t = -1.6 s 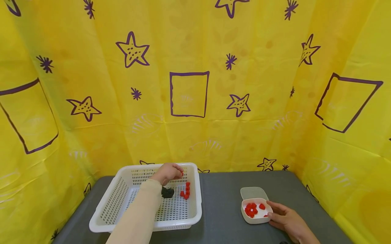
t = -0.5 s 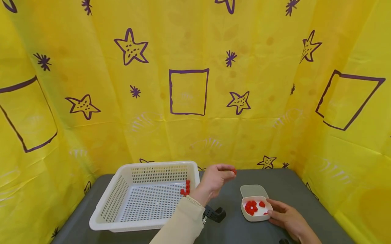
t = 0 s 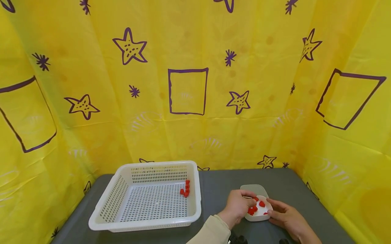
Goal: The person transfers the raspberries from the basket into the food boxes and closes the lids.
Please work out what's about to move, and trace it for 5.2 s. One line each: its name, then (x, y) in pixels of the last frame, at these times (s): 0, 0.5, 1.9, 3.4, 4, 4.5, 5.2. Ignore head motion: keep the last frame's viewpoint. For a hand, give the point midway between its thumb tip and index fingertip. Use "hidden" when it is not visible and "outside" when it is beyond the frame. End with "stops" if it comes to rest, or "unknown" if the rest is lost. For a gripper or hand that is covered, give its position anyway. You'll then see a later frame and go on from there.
red raspberry: (182, 192) (182, 192) (182, 192) (184, 192) (179, 183) (186, 170) (205, 165)
left hand: (256, 202) (260, 208) (181, 159) (181, 192) (177, 184) (184, 169) (204, 166)

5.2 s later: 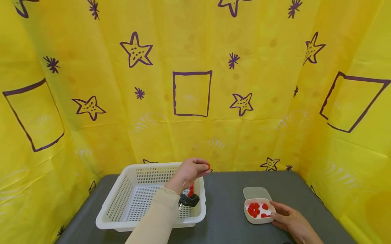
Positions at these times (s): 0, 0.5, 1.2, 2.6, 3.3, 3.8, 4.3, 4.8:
red raspberry: (209, 166) (251, 196) (258, 207) hidden hidden hidden hidden hidden
left hand: (208, 167) (250, 197) (260, 209) (189, 187) (188, 194) (188, 196) (189, 200) (188, 196)

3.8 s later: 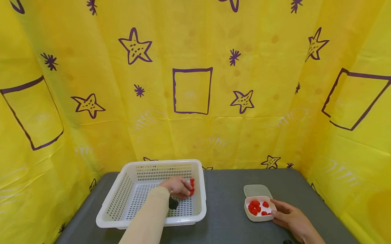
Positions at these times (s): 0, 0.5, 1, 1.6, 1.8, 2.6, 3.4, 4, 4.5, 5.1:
red raspberry: (191, 194) (192, 195) (190, 193) (203, 164) (220, 167) (253, 200) hidden hidden hidden hidden
left hand: (188, 194) (189, 198) (188, 194) (201, 166) (219, 169) (253, 202) (234, 157) (186, 169) (189, 187) (191, 189)

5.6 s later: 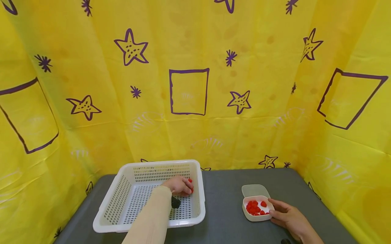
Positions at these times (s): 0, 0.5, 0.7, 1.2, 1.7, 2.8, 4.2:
red raspberry: (192, 191) (191, 177) (194, 167) (238, 169) (256, 196) hidden hidden
left hand: (190, 193) (189, 178) (193, 167) (238, 172) (257, 197) (185, 163) (189, 188)

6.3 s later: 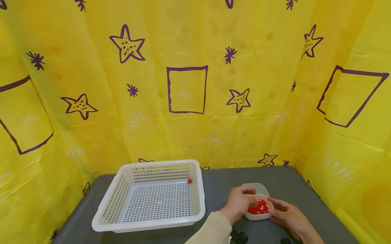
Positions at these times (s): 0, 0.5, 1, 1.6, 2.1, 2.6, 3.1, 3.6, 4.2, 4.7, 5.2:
red raspberry: (190, 181) (190, 181) (190, 181) (190, 181) (191, 182) (191, 183) (191, 172) (214, 157) (254, 199) hidden hidden
left hand: (257, 195) (213, 143) (187, 172) (189, 182) (191, 186) (189, 187) (190, 177) (214, 160) (253, 196) (253, 197) (245, 187)

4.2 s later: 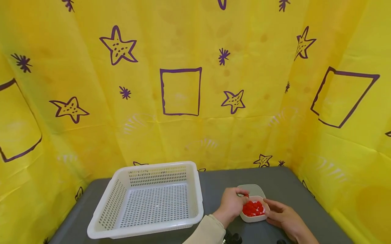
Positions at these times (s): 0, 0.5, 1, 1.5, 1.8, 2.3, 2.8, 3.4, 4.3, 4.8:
translucent food box lid: (251, 190) (251, 190) (251, 190) (251, 190) (251, 190) (251, 190) (248, 191) (249, 182) (256, 183) (255, 191)
left hand: (249, 198) (249, 199) (240, 189) (233, 185) (226, 183) (228, 185) (229, 184) (236, 176) (241, 185) (241, 190)
right hand: (263, 209) (263, 208) (263, 208) (269, 196) (266, 186) (260, 187) (258, 188) (258, 176) (266, 179) (265, 188)

